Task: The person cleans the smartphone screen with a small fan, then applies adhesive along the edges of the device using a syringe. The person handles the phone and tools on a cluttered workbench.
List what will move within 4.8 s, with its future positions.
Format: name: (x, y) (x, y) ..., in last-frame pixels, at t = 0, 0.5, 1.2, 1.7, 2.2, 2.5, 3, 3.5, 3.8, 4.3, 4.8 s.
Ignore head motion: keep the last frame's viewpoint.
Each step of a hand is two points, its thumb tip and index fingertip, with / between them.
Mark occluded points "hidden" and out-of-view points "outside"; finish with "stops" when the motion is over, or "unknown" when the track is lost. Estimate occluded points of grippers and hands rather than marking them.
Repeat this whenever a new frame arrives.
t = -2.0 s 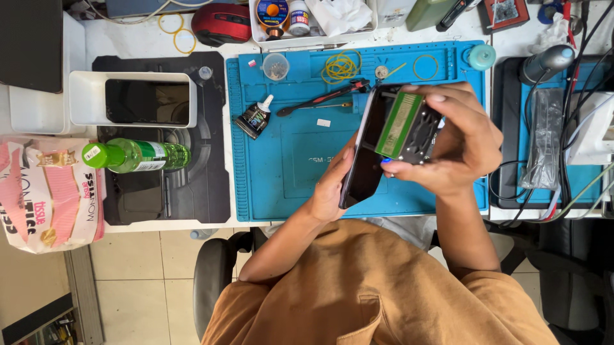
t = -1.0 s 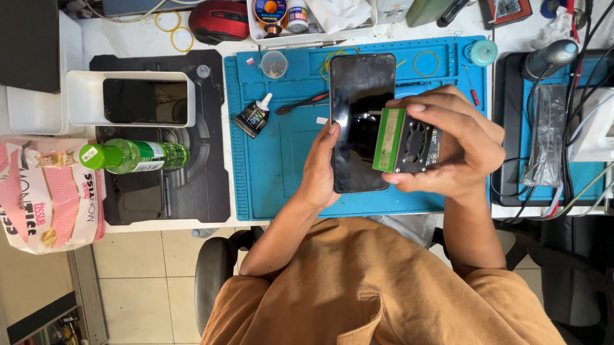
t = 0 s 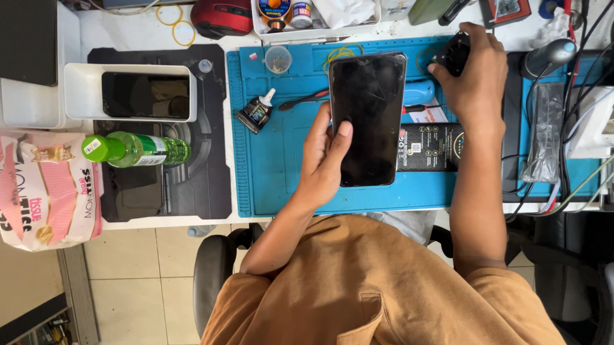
black smartphone with cracked screen: (367, 120) (371, 134) (353, 118) (354, 115) (357, 115) (361, 112) (377, 122) (377, 127) (378, 136) (368, 139) (378, 120)
left hand: (351, 121)/(356, 98) (322, 110)/(392, 112) (296, 105)/(372, 96) (297, 98)/(374, 104) (308, 94)/(382, 97) (332, 108)/(342, 86) (348, 122)/(358, 122) (363, 101)/(353, 96) (358, 97)/(356, 95) (343, 86)/(345, 107) (353, 107)/(355, 102)
right hand: (435, 72)/(463, 31) (424, 67)/(466, 26) (402, 166)/(390, 113) (401, 162)/(387, 121) (396, 161)/(385, 128) (388, 148)/(384, 122) (406, 114)/(420, 76) (399, 105)/(402, 92) (406, 99)/(403, 87) (389, 131)/(375, 112) (406, 143)/(399, 113)

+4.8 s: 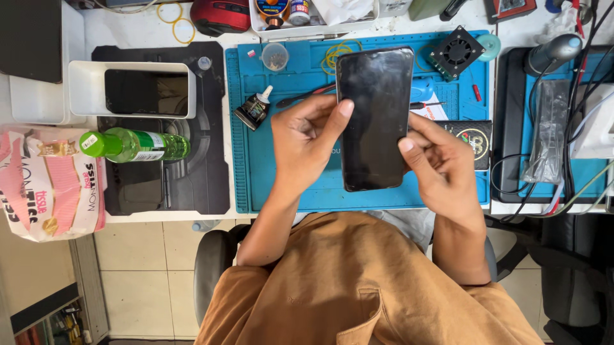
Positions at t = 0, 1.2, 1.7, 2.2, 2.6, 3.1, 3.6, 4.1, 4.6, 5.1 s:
black smartphone with cracked screen: (374, 119) (378, 68) (382, 70) (355, 104) (346, 124) (326, 130) (321, 137) (334, 153) stops
left hand: (348, 105)/(351, 101) (358, 146)/(328, 72) (353, 142)/(332, 76) (341, 131)/(295, 44) (317, 131)/(296, 98) (296, 153)/(275, 99) (289, 167)/(272, 120) (285, 192)/(288, 152) (302, 254)/(298, 212) (304, 248)/(291, 219)
right hand: (403, 143)/(397, 112) (382, 143)/(415, 66) (395, 140)/(423, 77) (387, 148)/(387, 104) (384, 124)/(375, 113) (342, 168)/(331, 110) (336, 165)/(325, 103) (381, 109)/(384, 107) (409, 67)/(395, 67) (287, 125)/(274, 109)

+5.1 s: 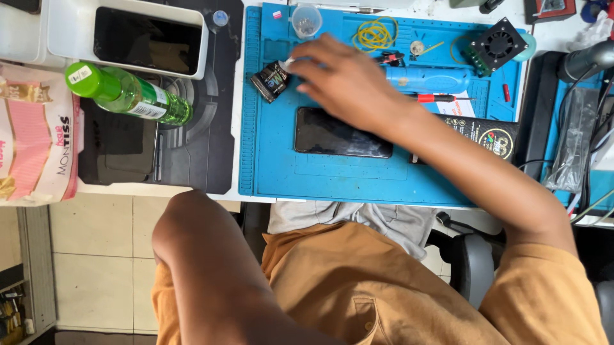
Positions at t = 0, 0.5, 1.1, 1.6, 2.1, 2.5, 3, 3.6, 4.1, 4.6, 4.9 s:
black smartphone with cracked screen: (343, 134) (343, 134) (343, 134) (343, 134) (343, 134) (343, 134) (343, 134) (351, 131) (417, 114) (426, 128) (433, 123)
black adhesive tube with white nozzle: (270, 80) (264, 85) (335, 116) (367, 124) (400, 126) (390, 137) (461, 102) (477, 108) (533, 123) (552, 151) (528, 139)
small white tube cap: (289, 63) (300, 90) (314, 121) (331, 117) (346, 119) (344, 123) (287, 85) (290, 80) stops
left hand: (337, 237)/(329, 197) (298, 164)/(272, 138) (308, 113)/(301, 118) (328, 106)/(321, 124) (355, 131)/(349, 107) (347, 116)/(333, 129) (308, 98)/(295, 68) (322, 161)/(317, 71) (453, 150)/(431, 72) (430, 137)/(464, 67) (444, 127)/(464, 62)
right hand: (303, 92)/(291, 70) (280, 80)/(267, 65) (327, 111)/(333, 100) (360, 119)/(367, 117) (379, 120)/(389, 114) (375, 139)/(389, 139) (434, 113)/(435, 86) (445, 114)/(442, 94) (492, 124)/(488, 111) (490, 162)/(507, 126) (469, 159)/(489, 130)

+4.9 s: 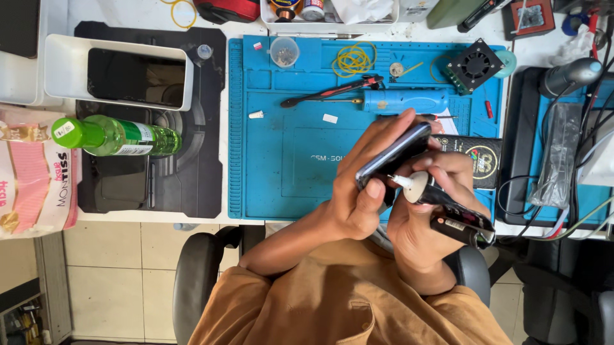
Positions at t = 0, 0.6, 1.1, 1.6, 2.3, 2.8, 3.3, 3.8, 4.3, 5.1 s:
black adhesive tube with white nozzle: (445, 203) (436, 203) (440, 197) (442, 192) (441, 190) (435, 193) (436, 195) (436, 193) (436, 193) (429, 201)
left hand: (377, 182)/(404, 112) (377, 177)/(413, 104) (370, 182)/(414, 110) (354, 176)/(415, 111) (355, 173)/(411, 111) (353, 170)/(411, 111) (356, 171)/(413, 111) stops
right hand: (414, 204)/(432, 177) (417, 193)/(436, 177) (420, 186)/(437, 170) (421, 189)/(438, 168) (421, 178)/(436, 166) (415, 185)/(430, 166) (417, 187)/(434, 169) (416, 184)/(429, 167) (417, 183)/(431, 167) (413, 187)/(424, 173)

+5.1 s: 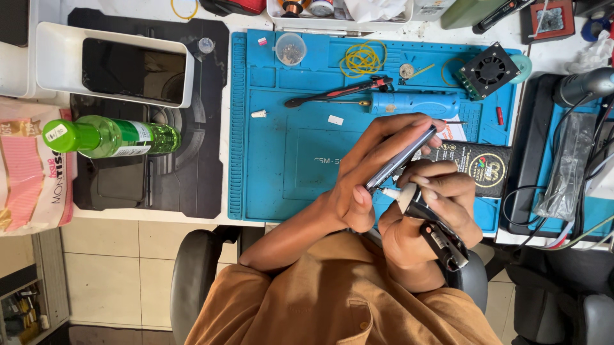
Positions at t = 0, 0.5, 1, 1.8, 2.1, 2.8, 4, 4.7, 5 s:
black smartphone with cracked screen: (402, 159) (403, 158) (401, 158) (401, 156) (400, 156) (395, 153) (400, 134) (380, 98) (383, 96)
black adhesive tube with white nozzle: (432, 219) (432, 220) (432, 219) (428, 217) (428, 216) (434, 209) (594, 165) (421, 218) (400, 225)
right hand: (416, 203)/(428, 190) (415, 205)/(430, 191) (414, 209)/(427, 191) (411, 201)/(420, 189) (408, 203)/(420, 188) (414, 218)/(423, 187) (591, 164)/(602, 128) (401, 216)/(405, 187) (385, 212)/(401, 200)

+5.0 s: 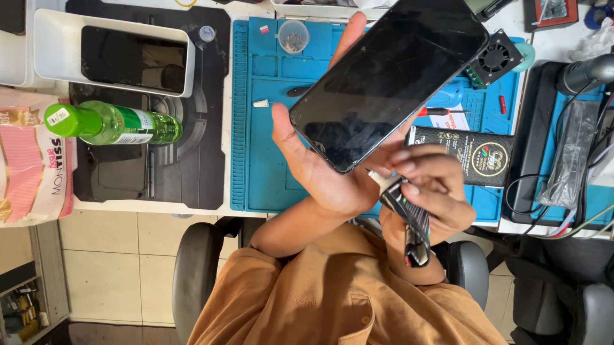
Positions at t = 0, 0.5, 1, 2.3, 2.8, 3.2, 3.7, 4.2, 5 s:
black smartphone with cracked screen: (389, 81) (393, 80) (395, 81) (402, 82) (402, 83) (407, 85) (401, 83) (394, 78) (390, 78)
black adhesive tube with white nozzle: (406, 212) (401, 205) (406, 199) (418, 195) (420, 196) (424, 195) (454, 187) (468, 171) (472, 157)
left hand: (266, 103)/(355, 47) (270, 100)/(359, 46) (276, 105)/(362, 48) (287, 104)/(378, 52) (284, 100)/(374, 51) (288, 100)/(379, 52) (284, 100)/(375, 46) (279, 99)/(368, 47) (282, 93)/(364, 46)
right hand: (391, 199)/(407, 187) (379, 183)/(399, 184) (380, 190)/(401, 181) (392, 177)/(409, 177) (399, 174)/(413, 176) (403, 176)/(415, 177) (438, 177)/(442, 166) (488, 172)/(470, 136) (503, 162)/(461, 144)

